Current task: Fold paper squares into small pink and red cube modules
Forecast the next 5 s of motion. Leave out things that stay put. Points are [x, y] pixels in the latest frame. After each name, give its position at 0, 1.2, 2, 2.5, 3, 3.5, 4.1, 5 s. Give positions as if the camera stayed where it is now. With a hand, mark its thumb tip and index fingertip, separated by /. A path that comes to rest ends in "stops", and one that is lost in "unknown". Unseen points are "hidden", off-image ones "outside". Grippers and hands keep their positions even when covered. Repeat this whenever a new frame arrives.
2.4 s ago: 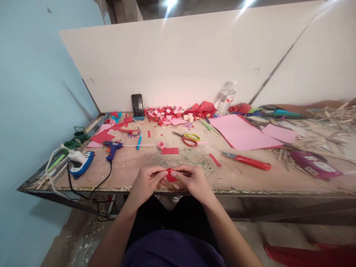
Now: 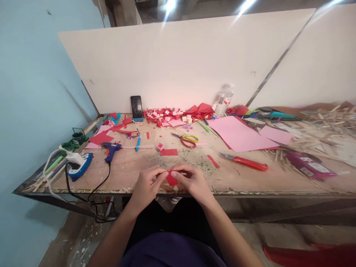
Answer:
folded red paper square: [172, 179] [166, 180] [170, 173] [174, 164] [170, 165] [168, 173] [168, 170] [167, 177]
left hand: [167, 171]/[170, 179] [165, 168]/[161, 177] [166, 171]/[167, 172] unknown
right hand: [170, 172]/[170, 175] [167, 176]/[172, 188] [169, 175]/[173, 187] [174, 168]/[177, 175] [174, 167]/[176, 177] [167, 177]/[166, 175] [174, 166]/[174, 172] [169, 174]/[168, 179]

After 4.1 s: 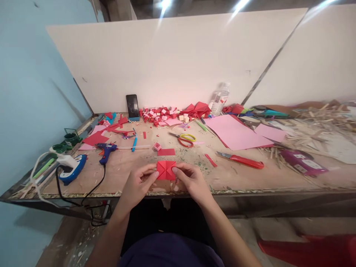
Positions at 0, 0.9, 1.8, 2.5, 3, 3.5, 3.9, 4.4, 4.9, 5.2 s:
folded red paper square: [166, 171] [164, 178] [163, 179] [164, 173] [164, 176] [164, 179] [163, 179] [165, 173] [167, 180] [167, 182]
left hand: [160, 172]/[162, 167] [161, 175]/[161, 170] [159, 174]/[161, 175] [168, 188]/[163, 161] [162, 174]/[163, 178] [160, 171]/[161, 177] [157, 169]/[159, 178] [160, 173]/[162, 177] [164, 175]/[165, 182] [164, 177]/[166, 184]
right hand: [172, 166]/[172, 173] [167, 175]/[166, 180] [165, 176]/[159, 174] [166, 174]/[164, 168] [162, 180]/[162, 183] [164, 176]/[164, 185] [164, 176]/[162, 183] [165, 173]/[164, 176] [164, 175]/[163, 176] [165, 175]/[165, 182]

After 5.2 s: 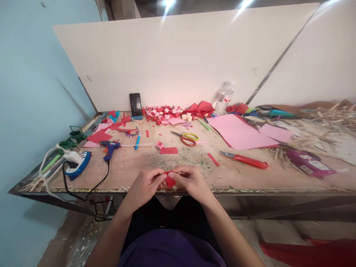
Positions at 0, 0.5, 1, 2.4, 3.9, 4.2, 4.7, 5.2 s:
folded red paper square: [170, 179] [168, 180] [167, 176] [165, 169] [163, 168] [163, 167] [165, 171] [167, 173]
left hand: [167, 174]/[169, 181] [165, 172]/[167, 180] [164, 170]/[165, 177] [167, 174]/[167, 179] [164, 171]/[165, 175] [164, 172]/[168, 172] [162, 176]/[164, 181] [164, 172]/[164, 179]
right hand: [168, 173]/[168, 179] [167, 174]/[166, 178] [167, 175]/[167, 182] [167, 175]/[166, 180] [165, 178]/[161, 169] [164, 177]/[161, 167] [170, 171]/[165, 172] [169, 173]/[175, 179]

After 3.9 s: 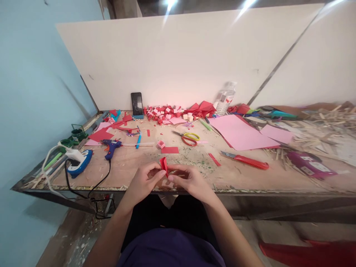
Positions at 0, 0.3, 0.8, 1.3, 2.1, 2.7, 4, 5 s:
folded red paper square: [165, 167] [164, 166] [167, 171] [168, 172] [170, 173] [171, 171] [167, 164] [168, 167]
left hand: [165, 170]/[167, 174] [166, 171]/[169, 171] [164, 176]/[165, 180] [165, 172]/[165, 178] [163, 171]/[164, 161] [169, 179]/[170, 179] [163, 171]/[162, 173] [162, 171]/[161, 173]
right hand: [166, 177]/[163, 168] [166, 176]/[162, 167] [171, 170]/[167, 172] [170, 172]/[177, 179] [170, 172]/[168, 176] [170, 172]/[166, 171] [178, 167]/[181, 164] [173, 173]/[173, 175]

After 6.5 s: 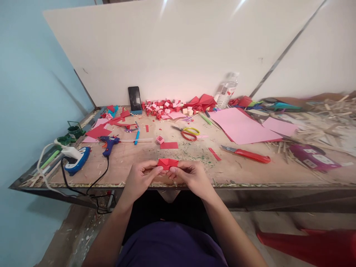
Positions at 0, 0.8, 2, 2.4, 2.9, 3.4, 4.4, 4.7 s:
left hand: [163, 166]/[166, 166] [162, 167]/[164, 172] [164, 170]/[162, 178] [166, 170]/[165, 177] [167, 173]/[163, 180] [165, 167]/[163, 168] [162, 164]/[163, 162] [161, 166]/[161, 166]
right hand: [169, 169]/[166, 172] [165, 172]/[165, 175] [166, 172]/[168, 182] [165, 172]/[167, 183] [167, 169]/[168, 175] [165, 171]/[167, 176] [169, 166]/[168, 169] [167, 169]/[165, 169]

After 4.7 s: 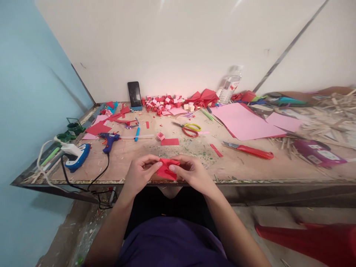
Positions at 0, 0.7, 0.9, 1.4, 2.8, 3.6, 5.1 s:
left hand: [162, 163]/[162, 163] [165, 164]/[165, 165] [164, 164]/[165, 163] [166, 164]/[167, 163] [167, 166]/[167, 163] [169, 165]/[170, 170] [166, 164]/[167, 172]
right hand: [168, 166]/[166, 166] [169, 168]/[164, 163] [172, 163]/[164, 162] [170, 165]/[166, 161] [171, 162]/[169, 160] [173, 161]/[169, 158] [172, 164]/[171, 171]

